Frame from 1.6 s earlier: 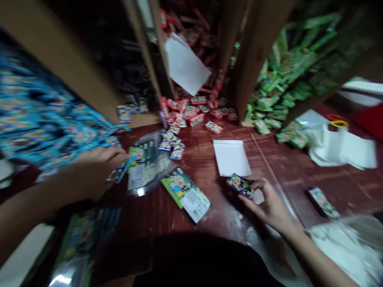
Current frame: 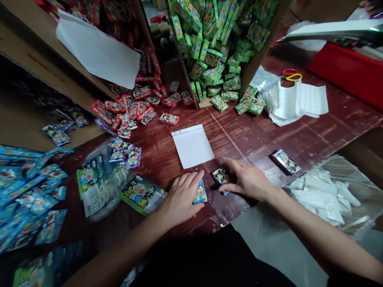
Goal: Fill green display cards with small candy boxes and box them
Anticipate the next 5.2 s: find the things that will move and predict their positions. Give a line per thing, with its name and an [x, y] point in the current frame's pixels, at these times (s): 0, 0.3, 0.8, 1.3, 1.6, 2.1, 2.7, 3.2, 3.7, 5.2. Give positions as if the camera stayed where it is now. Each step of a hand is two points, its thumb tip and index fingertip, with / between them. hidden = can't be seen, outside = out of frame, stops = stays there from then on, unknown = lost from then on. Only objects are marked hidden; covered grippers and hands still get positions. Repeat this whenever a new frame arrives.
green display card in clear sleeve: [150, 199] [150, 199] [150, 199] [150, 199] [150, 199] [150, 199] [150, 199] [157, 208] [170, 221] [178, 210]
blue candy box: [199, 191] [200, 190] [195, 191] [195, 191] [195, 191] [195, 191] [200, 188] [200, 191] [198, 195] [199, 205]
purple candy box: [221, 179] [216, 185] [210, 187] [210, 187] [210, 187] [210, 187] [210, 187] [213, 188] [211, 196] [208, 201]
red candy box: [169, 119] [169, 119] [167, 121] [196, 130] [197, 130] [207, 134] [233, 170] [226, 191] hidden [218, 202]
green candy box: hidden hidden hidden hidden hidden hidden [253, 169] [245, 177] [238, 185] hidden
left hand: [202, 202]/[204, 172] [203, 204]/[203, 171] [158, 122]/[162, 112] [184, 113]/[183, 106] [202, 138]/[198, 112] [212, 142]/[211, 115] [214, 204]/[213, 168] [148, 222]/[166, 194] [166, 241]/[164, 207] [175, 227]/[179, 194]
right hand: [224, 187]/[221, 159] [219, 204]/[207, 170] [173, 127]/[173, 111] [205, 118]/[206, 106] [219, 108]/[212, 101] [228, 96]/[226, 98] [246, 187]/[240, 155] [221, 210]/[209, 179] [206, 208]/[200, 189] [215, 217]/[203, 195]

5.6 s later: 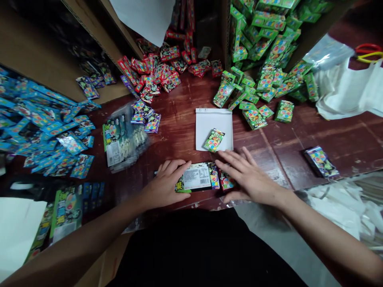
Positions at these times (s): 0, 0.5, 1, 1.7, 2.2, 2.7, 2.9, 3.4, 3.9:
green display card in clear sleeve: [190, 177] [193, 180] [197, 177] [192, 175] [180, 167] [174, 178] [171, 178] [170, 174] [164, 176]
red candy box: [226, 179] [222, 180] [217, 174] hidden hidden hidden hidden hidden hidden
green candy box: hidden [234, 180] [228, 176] [220, 169] [206, 153] [187, 149] hidden hidden hidden
left hand: [187, 193]/[191, 163] [188, 191]/[197, 165] [193, 192]/[196, 164] [187, 188]/[191, 161] [192, 184]/[181, 150] [181, 167]/[176, 147] [177, 163]/[177, 153] [168, 153]/[170, 143] [173, 152]/[174, 153]
right hand: [226, 199]/[218, 163] [228, 193]/[218, 168] [232, 192]/[227, 162] [228, 186]/[221, 156] [209, 180]/[200, 145] [196, 155]/[192, 148] [194, 156]/[189, 150] [191, 157]/[190, 149] [187, 152]/[189, 151]

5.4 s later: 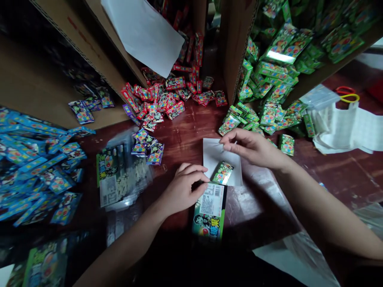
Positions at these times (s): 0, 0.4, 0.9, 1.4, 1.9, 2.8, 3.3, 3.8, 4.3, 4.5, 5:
green display card in clear sleeve: [209, 211] [210, 217] [208, 228] [192, 194] [204, 244] [203, 250] [206, 246] [207, 249] outside outside outside
green display card in clear sleeve: [110, 178] [110, 178] [110, 178] [110, 178] [110, 178] [110, 178] [110, 178] [110, 178] [111, 184] [119, 182] [181, 221]
left hand: [206, 185]/[210, 184] [206, 192]/[210, 187] [207, 205]/[205, 194] [167, 220]/[155, 196] [193, 238]/[190, 212] [194, 222]/[194, 219] [196, 229]/[197, 223] [198, 231]/[201, 222] outside outside [183, 219]/[187, 203]
right hand: [226, 153]/[220, 145] [216, 190]/[204, 158] [213, 199]/[218, 170] [228, 208]/[253, 177] [220, 228]/[217, 198] [215, 223]/[229, 179] [227, 235]/[224, 219] [211, 227]/[208, 220] [122, 231]/[103, 208] [117, 224]/[116, 216] [184, 241]/[178, 205]

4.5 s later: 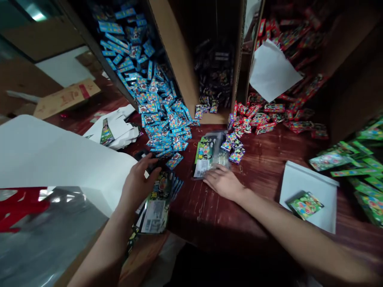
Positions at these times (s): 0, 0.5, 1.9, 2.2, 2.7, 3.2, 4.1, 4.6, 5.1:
green display card in clear sleeve: [205, 157] [259, 209] [254, 204] [248, 202] [262, 196] stops
green candy box: [306, 206] [306, 206] [306, 206] [306, 206] [306, 206] [306, 206] [306, 206] [306, 206] outside
blue candy box: hidden hidden hidden hidden [172, 138] [271, 205] [329, 254] [310, 247] [310, 247]
purple candy box: hidden hidden hidden hidden [229, 141] [351, 239] [354, 266] [337, 263] [337, 263]
left hand: [165, 170]/[162, 163] [270, 202]/[270, 194] [258, 197]/[251, 194] [196, 151]/[187, 147] [180, 151]/[180, 134] [286, 219]/[292, 184] [362, 286]/outside [316, 192]/[324, 178] [293, 124]/[289, 119]
right hand: [206, 180]/[204, 176] [276, 214]/[276, 186] [259, 196]/[259, 196] [251, 180]/[255, 176] [239, 145]/[225, 130] [362, 221]/[356, 238] outside [333, 233]/[346, 196] outside

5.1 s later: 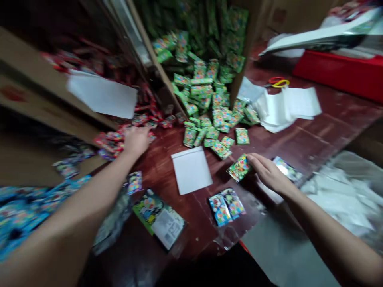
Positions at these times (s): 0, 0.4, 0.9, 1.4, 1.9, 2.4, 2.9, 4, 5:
green display card in clear sleeve: [159, 218] [159, 218] [159, 218] [159, 218] [159, 218] [168, 218] [189, 226] [185, 225] [194, 222]
green candy box: [239, 168] [258, 174] [259, 171] [259, 173] stops
blue candy box: [220, 210] [220, 210] [220, 210] [220, 210] [228, 212] [221, 207] [214, 207] [205, 217] hidden
purple candy box: [233, 203] [233, 203] [233, 203] [233, 203] [237, 203] [237, 209] hidden [218, 218] [213, 215]
red candy box: [150, 137] [166, 140] [206, 150] [252, 189] [251, 190] hidden hidden hidden [219, 208]
left hand: [153, 137]/[152, 133] [167, 147]/[166, 134] [203, 157]/[207, 147] [224, 208]/[232, 187] [241, 224]/[235, 190] [162, 227]/[187, 211] [199, 245]/[194, 206] [197, 242]/[192, 205] [209, 240]/[202, 203]
right hand: [247, 160]/[242, 165] [266, 175]/[270, 157] [254, 179]/[257, 162] [261, 210]/[246, 170] [262, 204]/[253, 192] [245, 236]/[223, 198] [221, 224]/[212, 202] [232, 245]/[210, 201] [230, 238]/[212, 199]

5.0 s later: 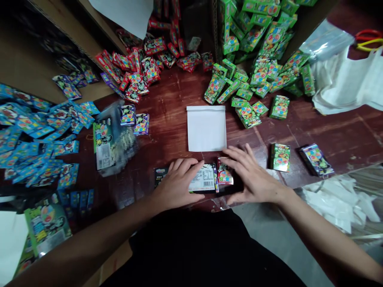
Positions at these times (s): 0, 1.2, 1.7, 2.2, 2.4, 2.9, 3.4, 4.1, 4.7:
green display card in clear sleeve: [193, 178] [196, 178] [184, 182] [163, 184] [157, 185] [153, 190] [152, 193] [159, 177] [165, 161]
green candy box: [280, 157] [226, 168] [204, 145] hidden hidden hidden hidden hidden hidden
white sticker sheet: [206, 128] [206, 128] [206, 128] [206, 128] [206, 128] [206, 128] [206, 128] [206, 128] [175, 103]
left hand: [204, 196]/[206, 163] [205, 190]/[207, 158] [195, 165]/[186, 143] [169, 163]/[168, 157] [162, 157]/[166, 159] [165, 159]/[168, 158] [167, 164]/[170, 158] [170, 156]/[172, 157] [190, 105]/[181, 80]
right hand: [228, 202]/[220, 162] [228, 187]/[219, 159] [208, 159]/[206, 139] [193, 163]/[197, 153] [188, 164]/[188, 156] [182, 163]/[184, 161] [187, 164]/[187, 159] [186, 148]/[185, 151] [182, 94]/[185, 73]

